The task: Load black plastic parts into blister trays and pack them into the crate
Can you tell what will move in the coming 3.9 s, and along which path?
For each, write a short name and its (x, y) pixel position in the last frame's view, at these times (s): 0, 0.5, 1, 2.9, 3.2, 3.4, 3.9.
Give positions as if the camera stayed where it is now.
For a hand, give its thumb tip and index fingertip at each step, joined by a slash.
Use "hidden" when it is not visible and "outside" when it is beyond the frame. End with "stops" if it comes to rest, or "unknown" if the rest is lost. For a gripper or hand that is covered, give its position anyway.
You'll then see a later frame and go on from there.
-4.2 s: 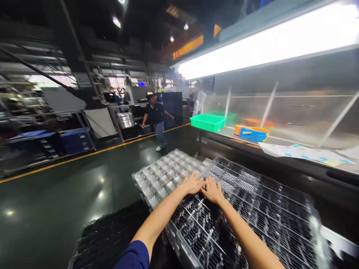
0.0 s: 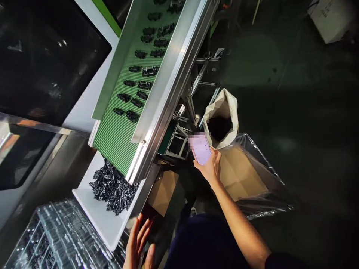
smartphone: (200, 149) (209, 153) (212, 154) hidden hidden hidden hidden
bunch of black plastic parts: (132, 116) (132, 116) (132, 116) (132, 116) (132, 116) (132, 116) (129, 173)
left hand: (148, 242)/(138, 221) (157, 263)/(144, 234) (155, 261)/(143, 232) unknown
right hand: (196, 161)/(209, 147) (203, 167)/(221, 153) (204, 169)/(224, 154) (154, 143)/(156, 137) (152, 144)/(159, 147) (126, 135)/(130, 132) (84, 203)/(84, 204)

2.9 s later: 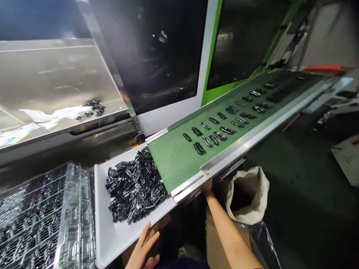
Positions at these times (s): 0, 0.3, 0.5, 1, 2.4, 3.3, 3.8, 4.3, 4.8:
bunch of black plastic parts: (199, 148) (199, 148) (199, 148) (181, 186) outside (153, 234) (165, 209) (144, 222) (127, 251)
right hand: (197, 172)/(200, 168) (212, 176)/(216, 182) (201, 156)/(204, 156) (173, 192)/(168, 193) outside (140, 257)/(115, 224) (167, 175)/(163, 163) unknown

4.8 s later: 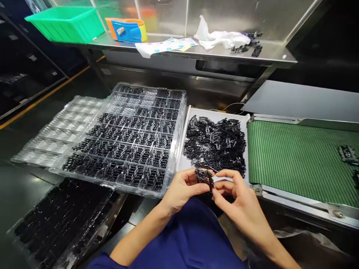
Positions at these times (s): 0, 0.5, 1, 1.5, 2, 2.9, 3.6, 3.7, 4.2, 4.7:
bunch of black plastic parts: (204, 180) (217, 185) (259, 196) (299, 207) (267, 195) (233, 187) (292, 207) (294, 207) (295, 206) (279, 197)
left hand: (211, 188)/(210, 174) (223, 190)/(224, 180) (277, 205)/(264, 197) (317, 213)/(306, 210) (282, 204)/(277, 198) (244, 189)/(240, 179) (311, 210)/(300, 202) (314, 211)/(304, 202) (315, 211)/(303, 204) (297, 198)/(284, 191)
right hand: (212, 189)/(213, 177) (218, 206)/(218, 171) (257, 217)/(259, 178) (293, 232)/(296, 185) (257, 220)/(262, 176) (338, 147)/(338, 146) (298, 226)/(311, 196) (298, 227)/(315, 195) (298, 225)/(304, 193) (354, 179)/(347, 176)

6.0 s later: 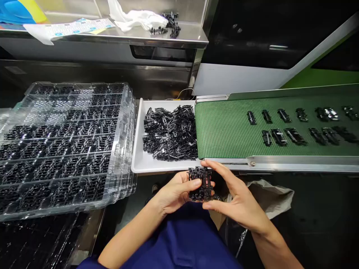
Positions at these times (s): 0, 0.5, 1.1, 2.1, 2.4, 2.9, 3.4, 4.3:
bunch of black plastic parts: (200, 184) (199, 182) (183, 173) (185, 178) (189, 178) (186, 182) (194, 173) (191, 172)
left hand: (203, 182)/(210, 180) (208, 185)/(210, 178) (191, 171)/(193, 164) (198, 184)/(201, 173) (204, 191)/(203, 179) (203, 192)/(202, 186) (206, 183)/(206, 178) (198, 172)/(201, 165)
right hand: (202, 201)/(206, 162) (203, 199)/(201, 165) (230, 133)/(230, 124) (200, 195)/(197, 162) (204, 192)/(198, 163) (191, 177)/(190, 175) (260, 140)/(263, 140) (206, 185)/(204, 164)

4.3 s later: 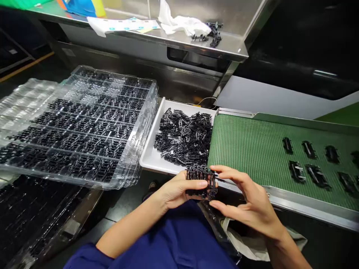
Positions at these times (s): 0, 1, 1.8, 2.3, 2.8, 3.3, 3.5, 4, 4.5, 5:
bunch of black plastic parts: (201, 182) (135, 181) (37, 102) (79, 98) hidden hidden hidden hidden hidden hidden
bunch of black plastic parts: hidden hidden hidden hidden hidden (289, 163) (299, 163) (285, 185) (250, 184) (235, 180)
left hand: (209, 185)/(212, 178) (149, 195)/(152, 169) (15, 104)/(37, 98) (68, 99)/(79, 93) (68, 101)/(78, 97) (158, 99)/(168, 89) (242, 141)/(253, 131) (300, 189)/(293, 193) (255, 179)/(250, 179) (245, 178)/(241, 177)
right hand: (214, 201)/(218, 179) (144, 177)/(146, 160) (19, 97)/(43, 104) (80, 103)/(82, 96) (84, 109)/(94, 91) (286, 160)/(295, 160) (292, 165)/(290, 163) (279, 196)/(302, 172) (245, 198)/(262, 169) (244, 167)/(244, 152)

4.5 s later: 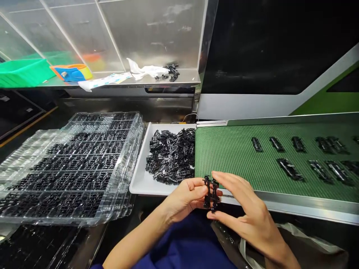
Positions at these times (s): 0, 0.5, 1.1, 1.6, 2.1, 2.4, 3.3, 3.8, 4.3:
bunch of black plastic parts: (211, 194) (203, 192) (202, 177) (201, 193) (207, 191) (207, 191) (207, 178) (210, 197) (208, 195)
left hand: (210, 188)/(217, 189) (207, 189)/(212, 187) (201, 176)/(207, 172) (201, 191)/(213, 190) (209, 193)/(216, 187) (210, 193)/(218, 191) (210, 179)/(216, 176) (208, 189)/(218, 191) (218, 200)/(225, 196)
right hand: (211, 209)/(214, 177) (216, 177)/(215, 162) (212, 187)/(209, 173) (203, 210)/(205, 177) (208, 207)/(214, 175) (206, 211)/(210, 178) (213, 196)/(210, 180) (215, 227)/(221, 175) (251, 177)/(251, 166)

